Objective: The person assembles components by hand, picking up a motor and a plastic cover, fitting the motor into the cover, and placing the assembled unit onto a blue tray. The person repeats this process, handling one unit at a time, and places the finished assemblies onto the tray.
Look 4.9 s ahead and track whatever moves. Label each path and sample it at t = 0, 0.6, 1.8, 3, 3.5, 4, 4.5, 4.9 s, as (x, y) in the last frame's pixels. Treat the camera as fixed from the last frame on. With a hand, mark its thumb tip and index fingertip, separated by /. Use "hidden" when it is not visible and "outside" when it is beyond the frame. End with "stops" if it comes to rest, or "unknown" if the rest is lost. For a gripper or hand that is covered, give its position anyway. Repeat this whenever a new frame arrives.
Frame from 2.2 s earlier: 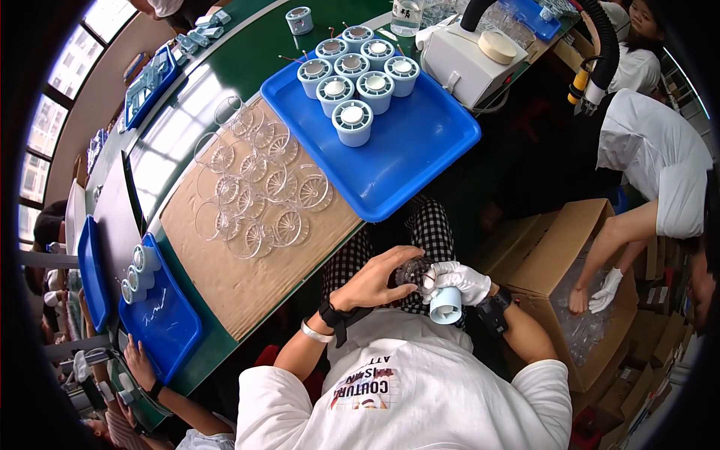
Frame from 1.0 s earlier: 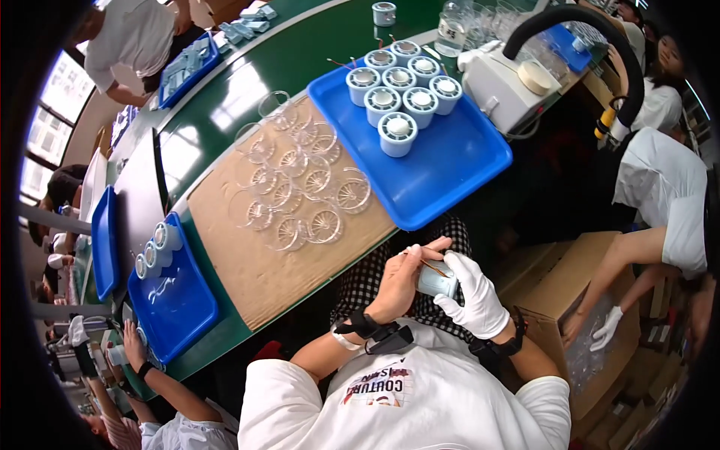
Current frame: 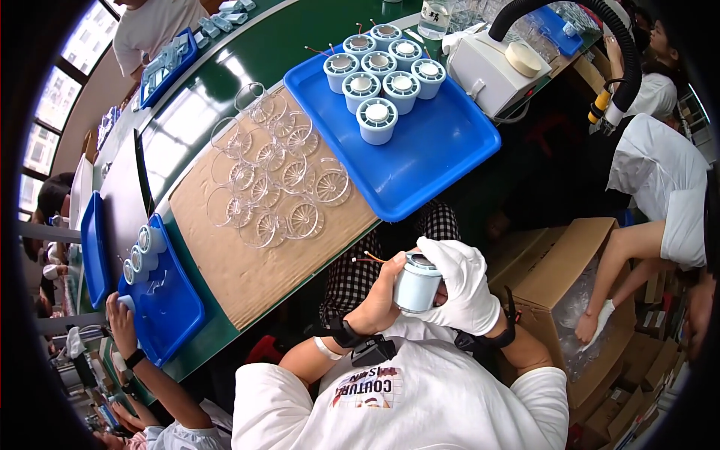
light blue fan motor: (417, 283) (245, 269) outside stops
light blue fan motor: (377, 119) (377, 119) (567, 172) (579, 257) (575, 165) (618, 232) (533, 262) (506, 259)
clear plastic cover: (415, 291) (256, 277) (330, 2) stops
clear plastic cover: (228, 207) (228, 207) (228, 207) (584, 171) (493, 214) (590, 159) (506, 242) (439, 252)
left hand: (405, 257)/(436, 261) (225, 296)/(222, 236) (213, 262)/(197, 207) (611, 174)/(592, 159) (505, 188)/(520, 206) (610, 156)/(597, 151) (518, 239)/(530, 233) (439, 224)/(464, 239)
right hand: (414, 306)/(425, 249) (399, 253)/(392, 196) (583, 152)/(574, 144) (601, 242)/(595, 230) (600, 146)/(592, 135) (643, 211)/(632, 183) (542, 233)/(534, 202) (501, 248)/(500, 234)

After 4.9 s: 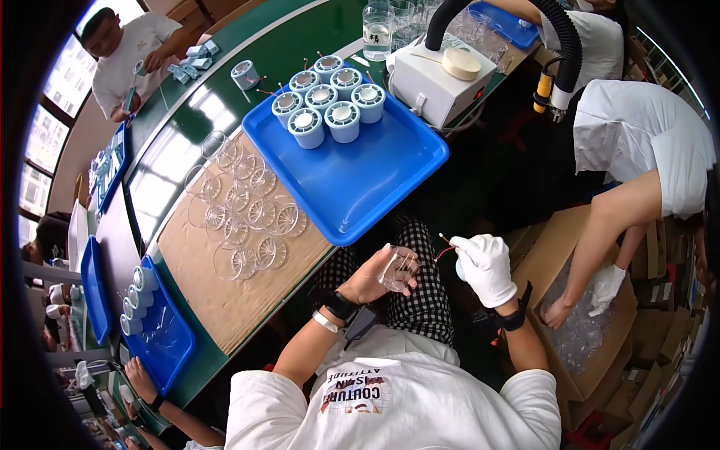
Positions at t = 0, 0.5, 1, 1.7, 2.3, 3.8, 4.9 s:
light blue fan motor: (464, 268) (429, 323) (424, 320) (399, 288) (389, 299) (298, 46) (298, 46)
light blue fan motor: (342, 120) (342, 120) (342, 120) (342, 120) (342, 120) (405, 130) (550, 199)
clear plastic cover: (397, 269) (399, 293) (401, 293) (390, 289) (384, 307) (299, 50) (299, 50)
clear plastic cover: (235, 262) (235, 262) (235, 262) (235, 262) (235, 262) (235, 262) (462, 239)
left hand: (386, 243)/(418, 254) (414, 258)/(419, 277) (409, 290)/(415, 274) (386, 291)/(399, 269) (388, 302)/(393, 272) (169, 182)/(150, 159) (437, 214)/(464, 207)
right hand: (458, 258)/(454, 245) (415, 307)/(404, 304) (408, 296)/(398, 300) (406, 308)/(413, 266) (392, 328)/(392, 276) (360, 118)/(370, 114) (562, 186)/(550, 175)

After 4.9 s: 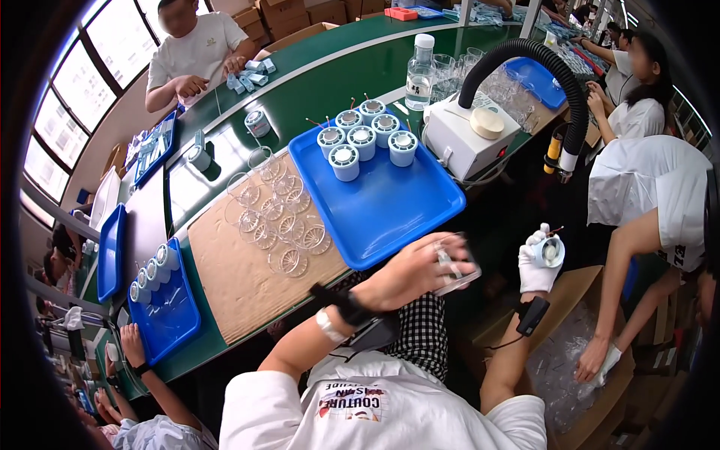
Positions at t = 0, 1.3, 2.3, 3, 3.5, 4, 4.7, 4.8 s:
light blue fan motor: (549, 251) (476, 309) (425, 339) (417, 332) (420, 306) (405, 300) stops
clear plastic cover: (454, 270) (457, 290) (404, 314) (400, 303) (394, 310) (396, 298) (400, 300) (399, 305)
left hand: (431, 239)/(456, 240) (459, 282)/(480, 278) (397, 291)/(412, 303) (401, 298)/(411, 285) (410, 289)/(410, 294) (397, 272)/(417, 274) (398, 317)/(407, 281) (400, 317)/(408, 284)
right hand: (558, 238)/(548, 227) (477, 285)/(469, 264) (416, 325)/(408, 321) (413, 312)/(404, 310) (422, 301)/(420, 295) (407, 315)/(421, 282) (411, 323)/(425, 274) (410, 328)/(419, 278)

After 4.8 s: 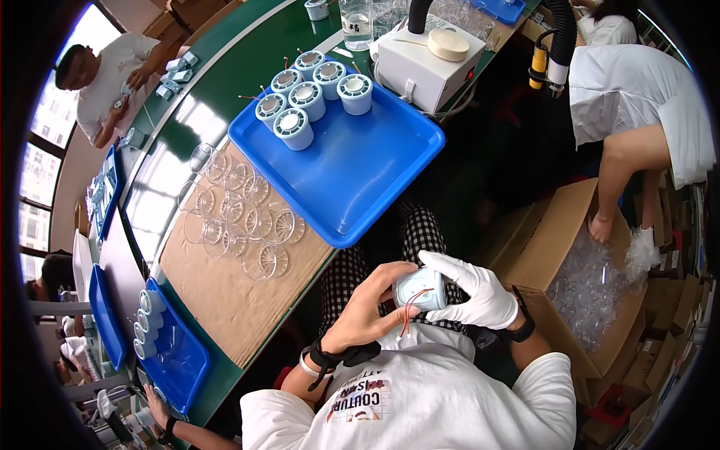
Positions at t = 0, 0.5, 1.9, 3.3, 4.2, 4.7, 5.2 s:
light blue fan motor: (420, 289) (399, 294) (277, 2) stops
light blue fan motor: (356, 93) (356, 93) (349, 121) (539, 131) (531, 139) (538, 151) (536, 141)
light blue fan motor: (330, 78) (330, 78) (330, 78) (354, 102) (372, 106) stops
clear plastic cover: (411, 290) (397, 302) (282, 11) stops
clear plastic cover: (267, 261) (267, 261) (267, 261) (267, 261) (267, 261) (267, 261) (259, 300)
left hand: (418, 309)/(415, 267) (386, 276)/(402, 261) (155, 217)/(141, 197) (369, 105)/(381, 84) (547, 124)/(535, 121) (522, 217)/(529, 169) (272, 321)/(252, 315)
right hand: (433, 319)/(429, 261) (395, 307)/(398, 260) (347, 125)/(320, 104) (528, 123)/(555, 109) (542, 138)/(553, 118) (560, 133)/(542, 128) (553, 130)/(535, 130)

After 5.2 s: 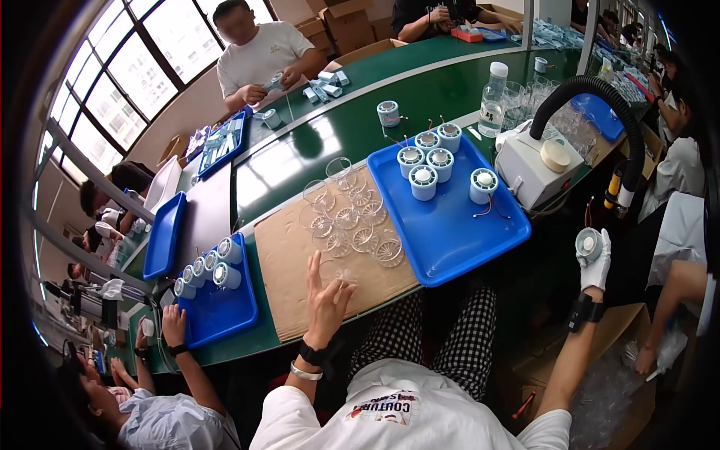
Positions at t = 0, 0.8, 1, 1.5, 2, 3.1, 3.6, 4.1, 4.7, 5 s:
light blue fan motor: (588, 243) (569, 316) (575, 316) (584, 254) (594, 322) (477, 348) (459, 353) (458, 322) (464, 324) (456, 336)
clear plastic cover: (341, 279) (595, 244) (577, 253) (544, 270) (589, 276) (462, 315) (450, 329) (451, 321) (455, 323) (450, 341)
left hand: (353, 291)/(342, 279) (612, 231)/(606, 239) (595, 246)/(589, 253) (559, 248)/(559, 261) (601, 261)/(596, 270) (458, 329)/(474, 303) (454, 324)/(460, 307) (454, 291)/(469, 300) (449, 330)/(462, 304) (457, 343)/(470, 307)
right hand: (599, 233)/(587, 232) (591, 301)/(584, 297) (599, 298)/(592, 293) (603, 232)/(601, 219) (615, 301)/(618, 282) (468, 329)/(464, 319) (453, 327)/(446, 328) (460, 319)/(470, 299) (465, 338)/(483, 296) (455, 349)/(466, 308)

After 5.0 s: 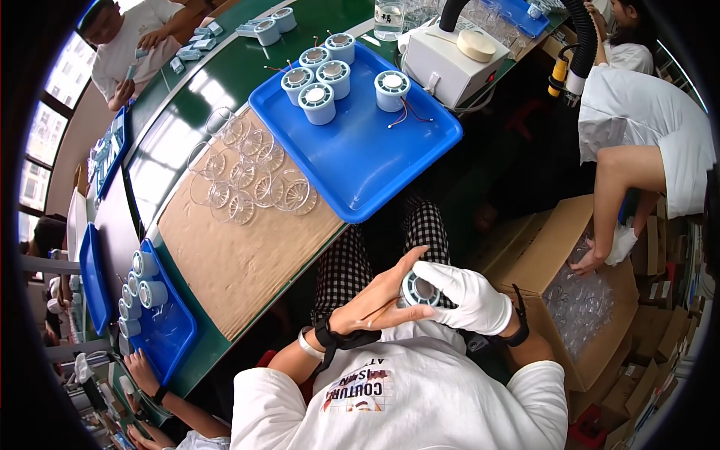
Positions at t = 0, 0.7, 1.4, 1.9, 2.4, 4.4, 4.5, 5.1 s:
light blue fan motor: (421, 288) (309, 288) (164, 153) (261, 49) stops
light blue fan motor: (391, 90) (391, 90) (415, 128) (557, 150) (543, 146) (480, 276) (480, 277) (447, 306)
clear plastic cover: (415, 295) (312, 302) (167, 156) (263, 53) stops
clear plastic cover: (212, 192) (212, 192) (212, 192) (212, 192) (267, 223) (431, 249) (429, 254) (412, 276)
left hand: (429, 308)/(429, 255) (298, 321)/(298, 252) (164, 144)/(142, 151) (206, 228)/(183, 180) (243, 242)/(237, 182) (419, 230)/(453, 231) (416, 233)/(451, 234) (411, 250)/(426, 251)
right hand: (428, 314)/(425, 261) (383, 248)/(354, 206) (386, 131)/(388, 105) (563, 137)/(560, 133) (568, 134)/(547, 130) (476, 253)/(464, 250) (473, 256)/(462, 253) (430, 283)/(424, 281)

